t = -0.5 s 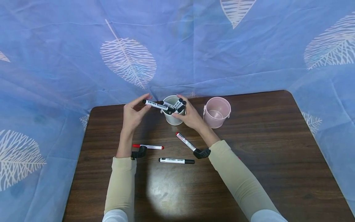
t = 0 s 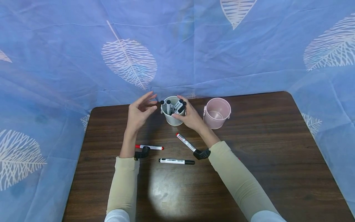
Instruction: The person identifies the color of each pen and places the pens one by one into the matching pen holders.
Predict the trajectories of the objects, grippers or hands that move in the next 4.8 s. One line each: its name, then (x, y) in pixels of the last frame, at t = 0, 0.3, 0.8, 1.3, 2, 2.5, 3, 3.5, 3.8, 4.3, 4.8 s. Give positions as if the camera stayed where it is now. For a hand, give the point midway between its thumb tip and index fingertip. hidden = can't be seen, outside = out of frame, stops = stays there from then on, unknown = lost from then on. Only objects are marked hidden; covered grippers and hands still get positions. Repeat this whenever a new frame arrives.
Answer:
left hand: (158, 100) (157, 101) (155, 106) (155, 111) (159, 122) (159, 130) (164, 138) (164, 144) (165, 147) (167, 152) (169, 156)

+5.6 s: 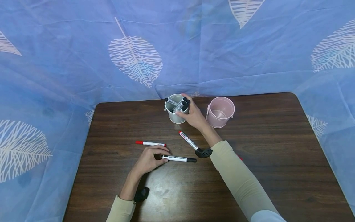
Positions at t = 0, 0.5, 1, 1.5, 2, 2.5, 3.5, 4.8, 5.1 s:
black-capped white marker: (179, 158) (178, 159) (178, 157) (177, 157) (175, 154) (171, 152) (160, 135) (151, 116) (151, 113)
left hand: (173, 158) (174, 158) (173, 157) (172, 156) (168, 154) (164, 151) (152, 136) (143, 118) (144, 115)

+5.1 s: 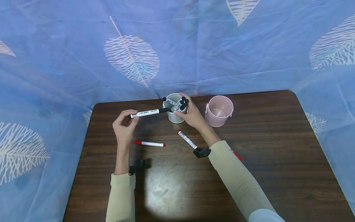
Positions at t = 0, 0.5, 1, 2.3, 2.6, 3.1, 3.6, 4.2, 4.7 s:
black-capped white marker: (149, 113) (151, 111) (153, 106) (162, 105) (165, 105) (174, 110) stops
left hand: (141, 115) (143, 112) (145, 106) (158, 103) (164, 102) (165, 100) (164, 102) (164, 107) (163, 111)

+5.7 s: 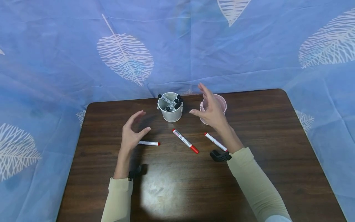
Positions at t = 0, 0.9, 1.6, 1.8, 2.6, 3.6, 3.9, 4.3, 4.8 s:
left hand: (151, 119) (144, 128) (142, 135) (142, 136) (139, 139) (142, 142) (143, 142) (143, 143) (140, 140)
right hand: (200, 97) (213, 100) (220, 104) stops

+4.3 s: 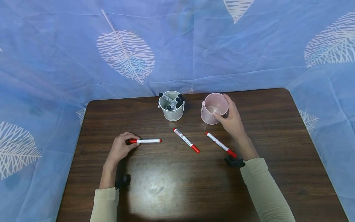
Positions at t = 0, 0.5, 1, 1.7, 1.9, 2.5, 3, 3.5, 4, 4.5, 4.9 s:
red-capped white marker: (145, 141) (143, 140) (142, 139) (145, 135) (146, 135) (155, 127) (161, 122) (165, 115) (171, 107) (176, 105) (183, 101)
left hand: (143, 142) (141, 139) (140, 139) (143, 137) (144, 136) (152, 127) (157, 122) (162, 115) (168, 106) (173, 105) (180, 102)

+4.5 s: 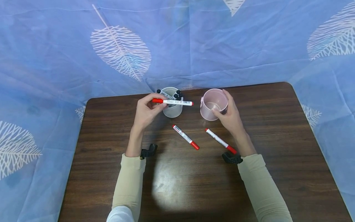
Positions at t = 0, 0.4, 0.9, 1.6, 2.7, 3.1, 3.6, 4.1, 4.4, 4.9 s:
red-capped white marker: (173, 102) (180, 98) (187, 98) (197, 98) (208, 101) (211, 103) stops
left hand: (170, 102) (177, 99) (185, 98) (196, 96) (207, 99) (212, 100) (216, 102) (209, 103) (204, 111) (199, 121)

